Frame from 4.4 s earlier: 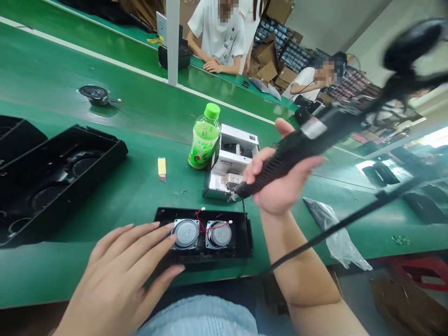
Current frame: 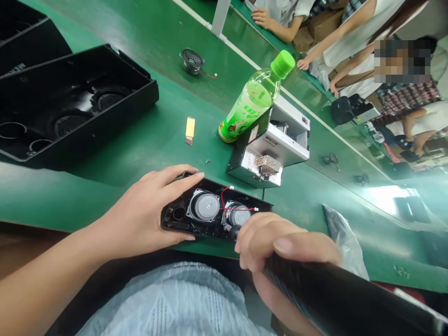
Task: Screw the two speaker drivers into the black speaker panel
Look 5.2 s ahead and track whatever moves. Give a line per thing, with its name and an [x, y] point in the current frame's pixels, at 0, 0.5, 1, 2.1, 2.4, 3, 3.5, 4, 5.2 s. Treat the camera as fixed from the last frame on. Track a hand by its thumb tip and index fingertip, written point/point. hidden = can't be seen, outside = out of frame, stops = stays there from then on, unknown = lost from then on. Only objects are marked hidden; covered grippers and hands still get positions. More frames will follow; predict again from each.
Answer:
black electric screwdriver: [336, 299] outside [419, 133] [369, 148] [359, 147] [349, 155] [346, 166] [441, 124] hidden
black speaker panel with two drivers: [218, 213] [231, 209] [235, 209] [231, 211] [232, 211] [228, 212] [228, 211] [228, 213] [241, 214]
left hand: [192, 229]/[203, 175] [204, 220]/[213, 189] [219, 211]/[220, 201] [213, 214]/[217, 204] [219, 209]/[220, 203] [209, 213]/[218, 204] [209, 214]/[217, 203] [210, 215]/[219, 202] [250, 221]/[256, 229]

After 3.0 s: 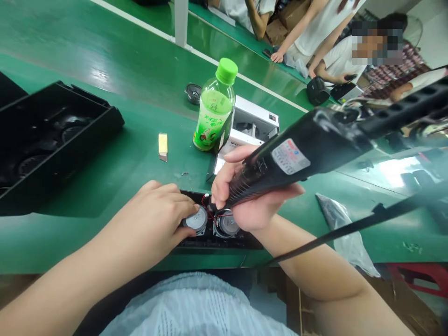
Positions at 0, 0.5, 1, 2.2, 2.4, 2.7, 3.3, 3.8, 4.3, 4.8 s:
black electric screwdriver: [280, 163] [278, 176] [358, 120] hidden hidden hidden [370, 264] [303, 248] [285, 282] hidden
left hand: [191, 228]/[198, 218] [191, 229]/[198, 216] [191, 230]/[198, 216] [219, 236]/[226, 243] [217, 238]/[219, 244] [216, 241]/[216, 248] [190, 231]/[197, 219] [192, 229]/[200, 221] [190, 229]/[193, 230] [188, 229]/[187, 235]
right hand: [313, 183]/[227, 159] [298, 210]/[223, 161] unknown

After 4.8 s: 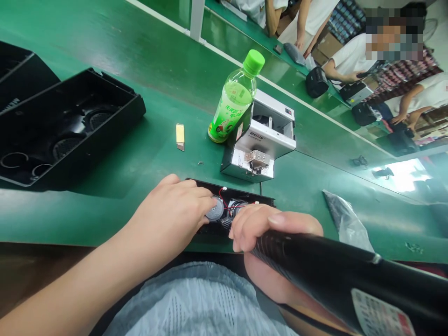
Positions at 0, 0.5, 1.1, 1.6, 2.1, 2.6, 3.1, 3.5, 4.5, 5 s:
black electric screwdriver: [336, 275] outside [391, 93] [406, 92] [404, 93] [400, 98] [410, 111] [320, 106] [284, 136] [272, 136]
black speaker panel with two drivers: [224, 211] [235, 209] stops
left hand: [205, 213]/[205, 218] [213, 210]/[224, 206] [210, 227]/[202, 173] [211, 227]/[203, 174] [213, 226]/[202, 173] [213, 226]/[202, 173] [215, 228]/[203, 173] [217, 232]/[205, 175] [219, 229]/[208, 176] [214, 226]/[204, 173]

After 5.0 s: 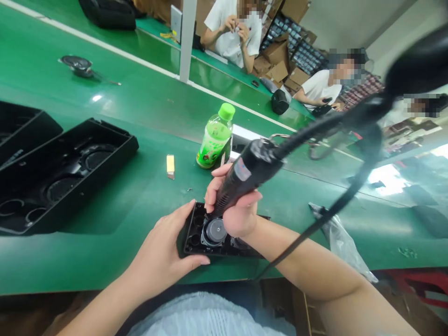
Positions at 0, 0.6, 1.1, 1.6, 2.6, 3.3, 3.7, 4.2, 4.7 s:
black electric screwdriver: [242, 175] [333, 133] [330, 131] [323, 130] hidden [242, 243] [238, 245] [240, 256] [240, 308]
black speaker panel with two drivers: [225, 233] [227, 233] [229, 234] [229, 235] [225, 233] [222, 233] [221, 233] [220, 232] [217, 236]
left hand: [206, 253]/[195, 201] [197, 244]/[190, 199] [200, 248]/[191, 200] [200, 247]/[194, 200] [208, 256]/[196, 202] [208, 263]/[199, 204] stops
right hand: [246, 193]/[213, 177] [351, 148]/[293, 135] [369, 150]/[298, 122] [348, 137]/[295, 128] unknown

